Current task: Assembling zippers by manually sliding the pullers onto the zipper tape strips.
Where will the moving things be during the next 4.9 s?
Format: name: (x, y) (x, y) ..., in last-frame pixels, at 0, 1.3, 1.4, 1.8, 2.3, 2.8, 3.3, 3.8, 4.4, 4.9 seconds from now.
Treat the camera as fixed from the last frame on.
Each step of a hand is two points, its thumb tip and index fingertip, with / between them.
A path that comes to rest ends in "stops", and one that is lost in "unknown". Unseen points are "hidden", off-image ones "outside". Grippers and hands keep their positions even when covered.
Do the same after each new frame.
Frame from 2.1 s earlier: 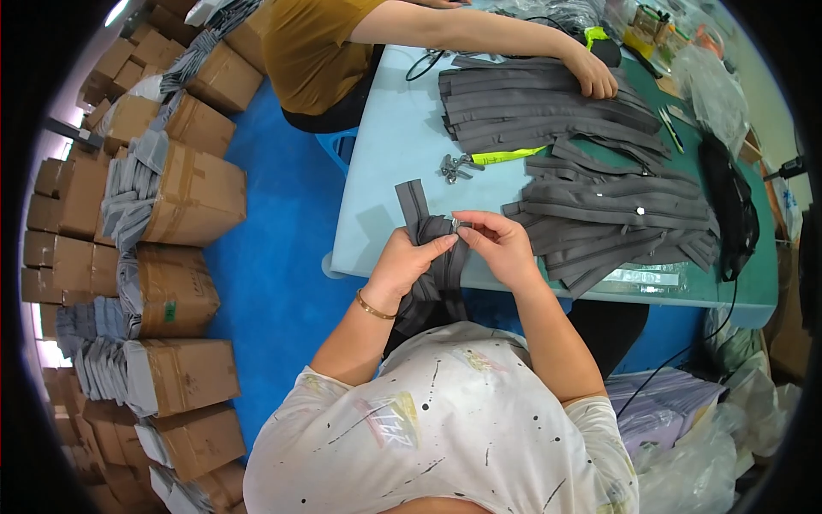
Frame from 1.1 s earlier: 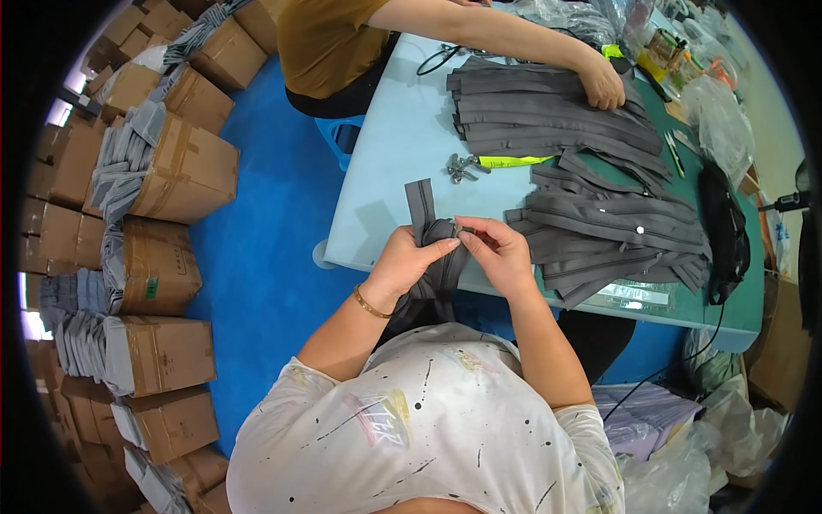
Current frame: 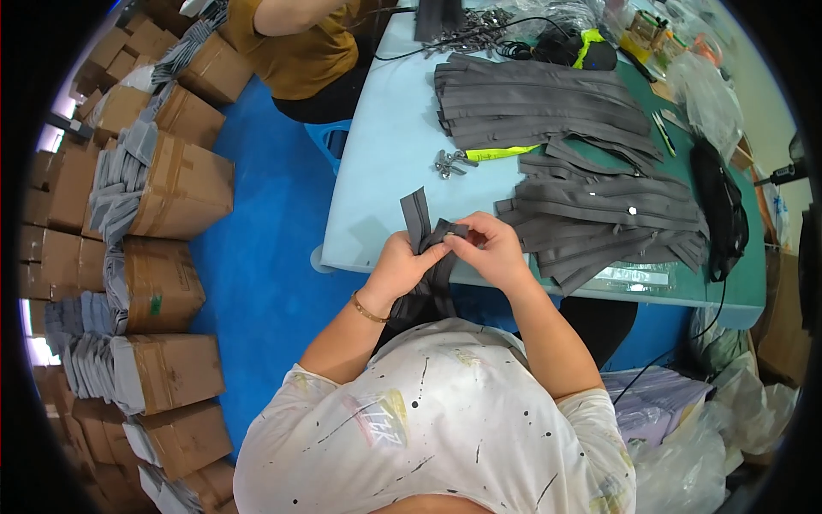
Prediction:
gray zipper tape: (437, 267) (613, 185) (613, 185) (613, 185) (613, 185) (613, 185) (613, 185) (613, 185) (613, 185) hidden
gray zipper tape: hidden (496, 221) (489, 222) (427, 278) (423, 266) (428, 260) (432, 265) (433, 265) (436, 265) (433, 272)
gray zipper tape: (417, 225) (484, 206) (472, 203) (408, 290) (397, 252) (402, 253) stops
metal zipper puller: (465, 233) (627, 185) (627, 185) (627, 185) (627, 185) (627, 185) (627, 185) (627, 185) (627, 185) hidden
metal zipper puller: hidden hidden hidden hidden (444, 164) (440, 179) (440, 204) (444, 211) (429, 201) (430, 212)
left hand: (449, 246)/(447, 242) (510, 227)/(522, 220) (503, 223)/(515, 216) (426, 267)/(424, 250) (410, 204)/(419, 208) (426, 205)/(429, 207) (433, 216)/(439, 218) (435, 220)/(440, 220) (424, 208)/(429, 194) (424, 216)/(428, 204)
right hand: (450, 240)/(452, 227) (514, 213)/(519, 199) (510, 214)/(513, 204) (437, 264)/(437, 254) (453, 176)/(454, 170) (458, 180)/(450, 177) (452, 201)/(442, 199) (453, 211)/(443, 206) (446, 211)/(448, 206) (441, 222)/(443, 217)

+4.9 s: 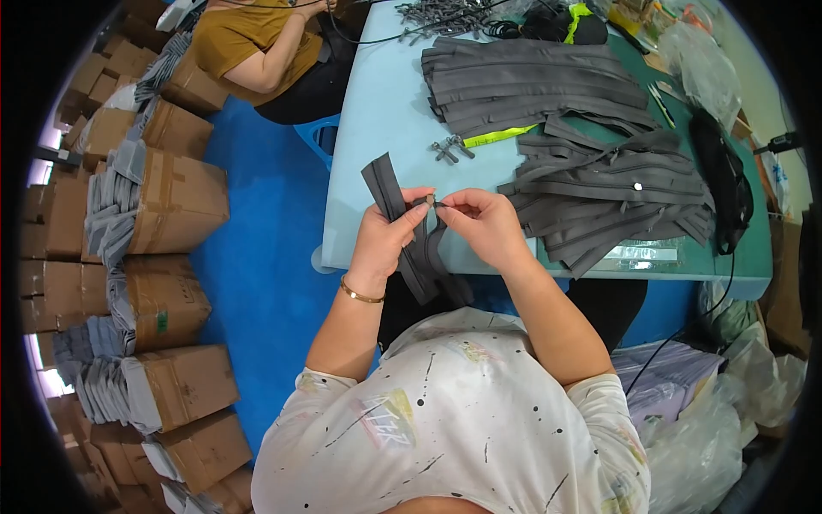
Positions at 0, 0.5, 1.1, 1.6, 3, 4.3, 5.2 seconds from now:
gray zipper tape: (439, 263) (439, 262) (444, 258) (444, 256) (450, 260) (445, 259) (612, 167)
gray zipper tape: (410, 251) (410, 258) (411, 261) (412, 259) (415, 273) (423, 244) (479, 236)
metal zipper puller: (430, 200) (438, 206) (442, 210) (443, 210) (450, 211) hidden (632, 186)
left hand: (425, 205)/(428, 192) (433, 214)/(436, 201) (435, 219)/(431, 213) (435, 218)/(430, 214) (450, 225)/(448, 230) (446, 235)/(425, 210) (570, 193)/(557, 184)
right hand: (443, 210)/(444, 205) (447, 212)/(448, 204) (452, 219)/(443, 204) (453, 218)/(443, 203) (459, 222)/(450, 204) (455, 234)/(455, 222) (699, 148)/(696, 144)

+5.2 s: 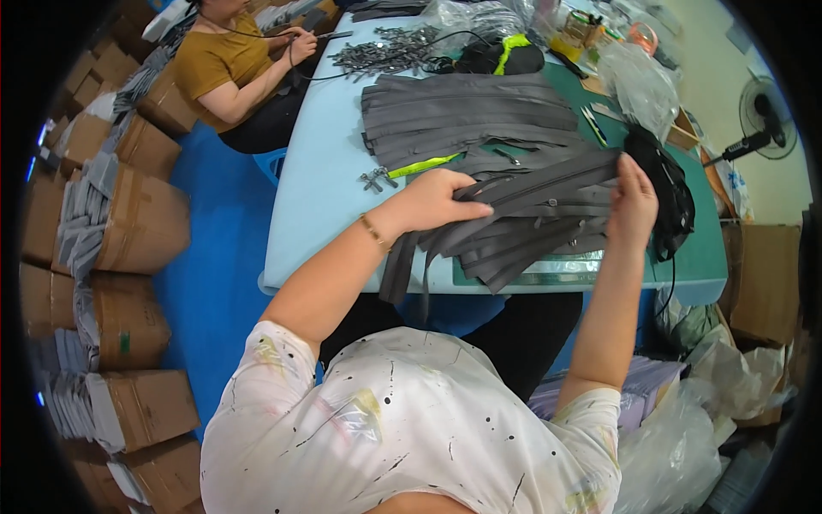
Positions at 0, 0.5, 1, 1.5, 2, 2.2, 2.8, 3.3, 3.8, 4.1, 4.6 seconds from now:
gray zipper tape: (401, 257) (413, 246) (358, 258) (350, 275) (355, 278) (356, 279) (366, 276) (368, 275) stops
metal zipper puller: (552, 203) (534, 189) stops
metal zipper puller: hidden hidden hidden hidden (378, 211) (376, 220) (386, 216) (385, 220) (390, 222) (393, 222) (382, 221)
left hand: (486, 213)/(476, 206) (439, 258)/(449, 260) (345, 255)/(340, 248) (347, 212)/(358, 211) (366, 225)/(369, 223) (365, 226)/(370, 225) (374, 232)/(381, 230) (375, 233)/(382, 232) (376, 235)/(386, 232) (378, 233)/(389, 231) (372, 230)/(372, 220)
right hand: (624, 160)/(622, 157) (439, 213)/(436, 196) (373, 233)/(364, 235) (372, 171)/(367, 167) (388, 206)/(376, 202) (383, 216)/(375, 206) (391, 223)/(387, 209) (391, 226)/(389, 215) (395, 226)/(393, 216) (397, 226)/(395, 216) (391, 221)/(397, 196)

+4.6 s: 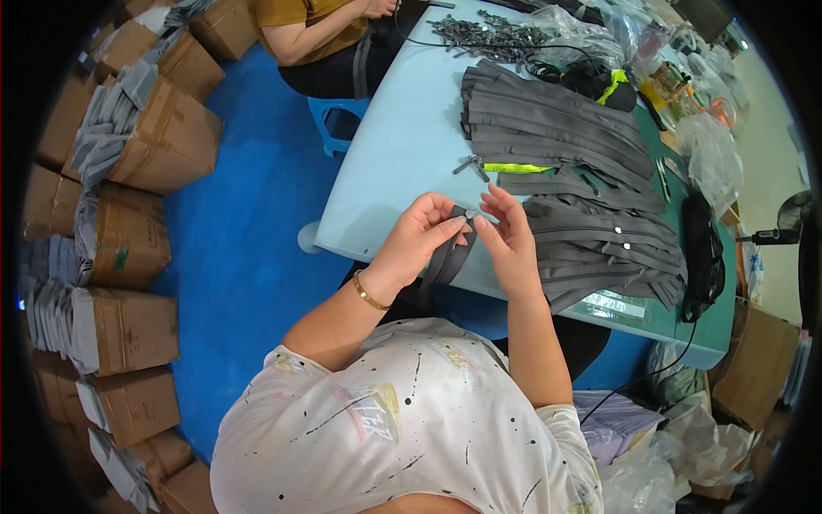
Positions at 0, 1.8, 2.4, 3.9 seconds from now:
gray zipper tape: (444, 261) (441, 266) (439, 265) (509, 273)
metal zipper puller: (470, 213) (454, 220) (456, 222) hidden
left hand: (458, 219)/(459, 209) (447, 223)/(446, 210) (451, 236)/(455, 237) (511, 267)/(509, 270)
right hand: (480, 216)/(490, 192) (462, 231)/(459, 212) (462, 233)/(461, 213) (527, 255)/(530, 248)

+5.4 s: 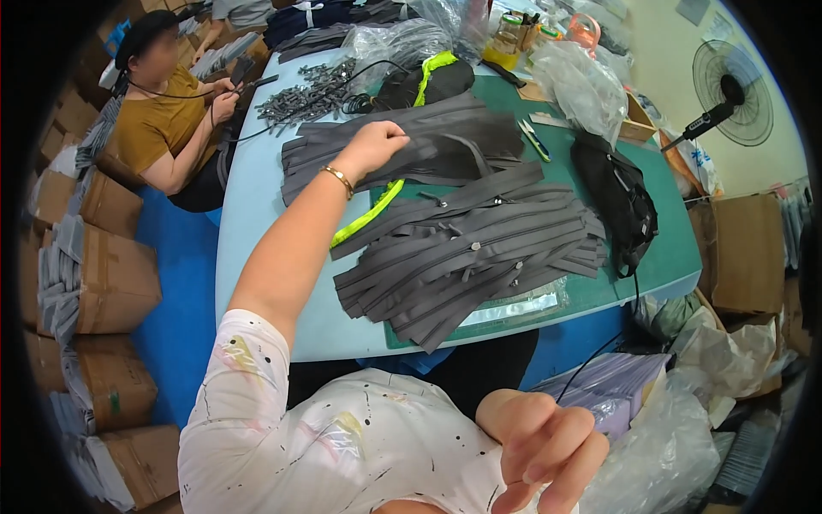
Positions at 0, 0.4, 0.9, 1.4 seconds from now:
bunch of gray zipper tapes: (405, 135) (351, 122) (271, 261) (258, 324)
left hand: (407, 140)/(404, 143) (372, 78)/(367, 86) (230, 309)/(252, 292) (253, 321)/(265, 303)
right hand: outside (422, 217)/(408, 194) (260, 265)/(246, 253) (282, 323)/(291, 312)

